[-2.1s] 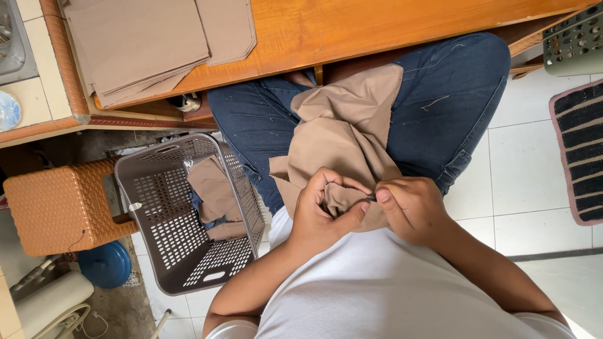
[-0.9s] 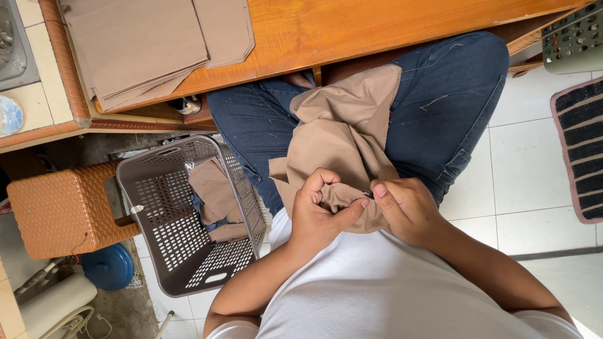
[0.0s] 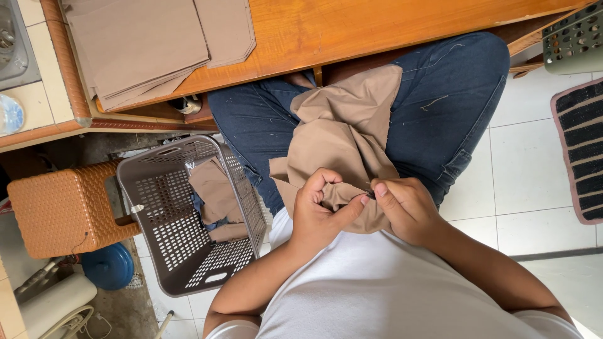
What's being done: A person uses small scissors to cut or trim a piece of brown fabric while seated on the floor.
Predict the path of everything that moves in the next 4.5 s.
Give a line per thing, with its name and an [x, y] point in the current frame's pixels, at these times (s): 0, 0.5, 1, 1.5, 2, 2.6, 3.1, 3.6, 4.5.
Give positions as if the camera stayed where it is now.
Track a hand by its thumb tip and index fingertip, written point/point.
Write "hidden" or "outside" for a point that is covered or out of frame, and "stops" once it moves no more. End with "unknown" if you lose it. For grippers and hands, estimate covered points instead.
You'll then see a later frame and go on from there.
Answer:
left hand: [361, 196]/[340, 190] [362, 195]/[341, 191] [365, 195]/[343, 186] [359, 194]/[340, 191] [360, 195]/[341, 191] [358, 193]/[340, 188] [363, 194]/[345, 189] [360, 192]/[349, 187] [363, 192]/[357, 189]
right hand: [382, 176]/[392, 213] [379, 175]/[391, 211] [381, 176]/[390, 210] [379, 174]/[389, 209] [379, 174]/[389, 211] [378, 174]/[388, 211] [376, 173]/[387, 207] [379, 171]/[387, 207] [374, 171]/[382, 205]

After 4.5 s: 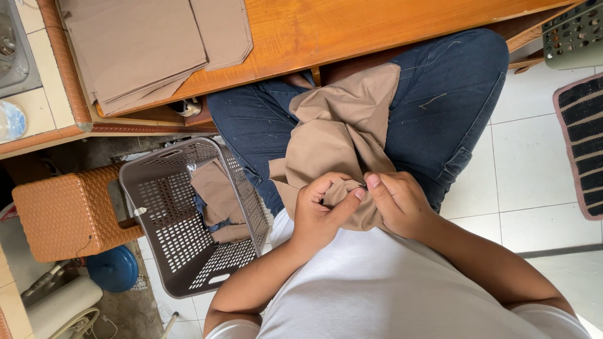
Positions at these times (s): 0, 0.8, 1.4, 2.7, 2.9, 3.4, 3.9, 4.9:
small black scissors: [365, 186] [365, 186] [363, 186] [401, 167] [407, 164] [394, 183] [372, 186] [368, 183]
left hand: [361, 191]/[355, 188] [362, 193]/[356, 192] [366, 193]/[360, 192] [348, 181]/[355, 195] [352, 186]/[358, 197] [366, 197]/[362, 194] [363, 195]/[356, 186] [365, 192]/[356, 184]
right hand: [372, 170]/[381, 204] [372, 170]/[379, 206] [370, 170]/[379, 204] [393, 166]/[374, 158] [376, 166]/[371, 164] [396, 158]/[370, 172] [380, 176]/[371, 201] [378, 169]/[379, 202]

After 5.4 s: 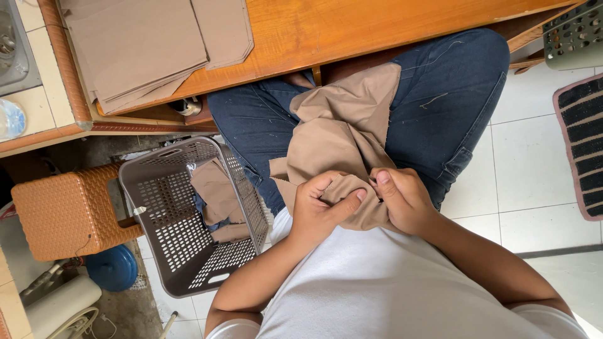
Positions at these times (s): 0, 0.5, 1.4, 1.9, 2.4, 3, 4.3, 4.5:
left hand: [366, 193]/[358, 183] [363, 192]/[361, 189] [365, 192]/[363, 189] [362, 193]/[361, 190] [353, 180]/[361, 186] [360, 185]/[364, 187] stops
right hand: [383, 167]/[381, 200] [376, 173]/[375, 205] [377, 172]/[372, 204] [373, 173]/[369, 198] [377, 171]/[374, 199] [377, 168]/[374, 199] [374, 172]/[366, 196] [373, 172]/[369, 196]

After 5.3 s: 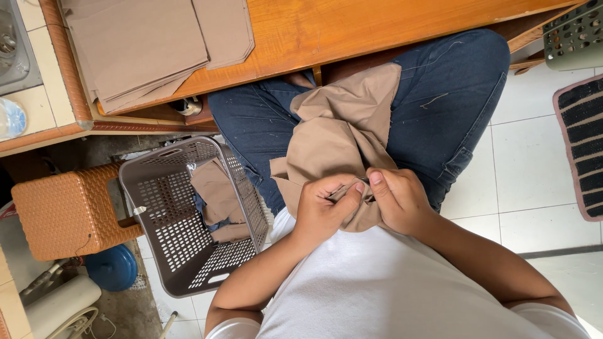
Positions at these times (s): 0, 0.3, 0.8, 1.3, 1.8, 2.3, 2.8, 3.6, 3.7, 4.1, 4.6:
large brown fabric piece: [340, 145] [341, 144] [341, 144] [340, 144] [360, 153] [388, 119] [368, 78] outside outside outside outside
small black scissors: [366, 182] [364, 181] [366, 182] [405, 160] [459, 129] [499, 47] [490, 12] [378, 58] [388, 62] [434, 58] [432, 47]
left hand: [363, 186]/[368, 188] [361, 189]/[366, 191] [362, 189]/[367, 193] [363, 186]/[367, 188] [338, 177]/[320, 162] [310, 143]/[302, 130] [235, 92]/[231, 90] outside outside outside [242, 88]/[238, 90]
right hand: [377, 170]/[369, 195] [376, 168]/[369, 196] [376, 168]/[373, 196] [387, 163]/[378, 193] [415, 131]/[415, 146] [479, 38]/[475, 47] [473, 7]/[468, 17] [374, 38]/[370, 49] [383, 43]/[378, 53] [425, 37]/[425, 43] [435, 24]/[433, 31]

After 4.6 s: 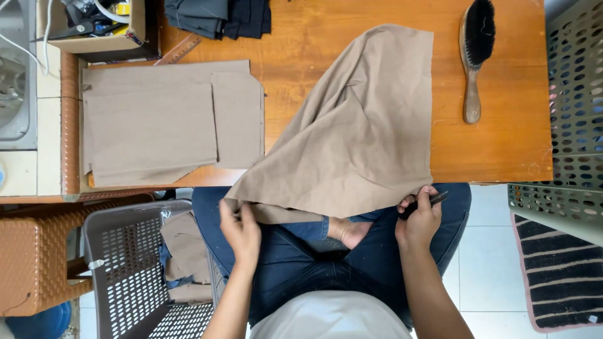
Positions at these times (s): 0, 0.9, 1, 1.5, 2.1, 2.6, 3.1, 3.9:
large brown fabric piece: [353, 137] [282, 136] [275, 133] [279, 139] [285, 136] [275, 145] [265, 145] [272, 148]
small black scissors: [423, 204] [410, 215] [408, 219] [418, 222] [420, 229] [400, 244] [389, 244] [387, 244]
left hand: [246, 204]/[242, 207] [200, 229]/[191, 211] [280, 233]/[275, 224] [375, 201]/[376, 179] [387, 205]/[379, 178] [383, 220]/[377, 201] [379, 231]/[371, 210] [370, 229]/[364, 210]
right hand: [428, 186]/[426, 192] [404, 200]/[405, 202] [401, 205]/[401, 206] [407, 211]/[410, 213] [408, 218]/[402, 218] [418, 234]/[385, 235] [397, 229]/[378, 246] [392, 225]/[379, 247]

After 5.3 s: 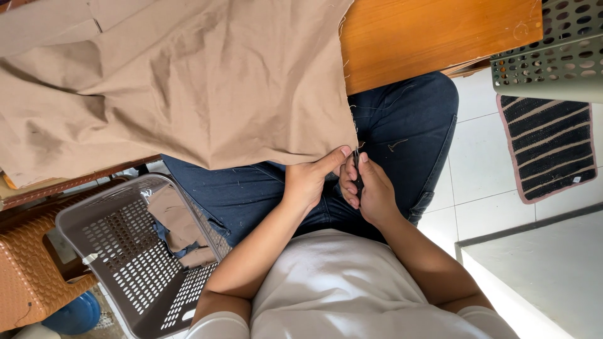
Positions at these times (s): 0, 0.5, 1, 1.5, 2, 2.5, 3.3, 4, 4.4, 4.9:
left hand: [352, 157]/[337, 134] [355, 161]/[341, 141] [351, 162]/[337, 142] [353, 161]/[339, 141] [348, 161]/[336, 142] [346, 162]/[334, 143] [345, 165]/[336, 145] [347, 165]/[339, 146] [349, 171]/[339, 149] [349, 172]/[338, 149]

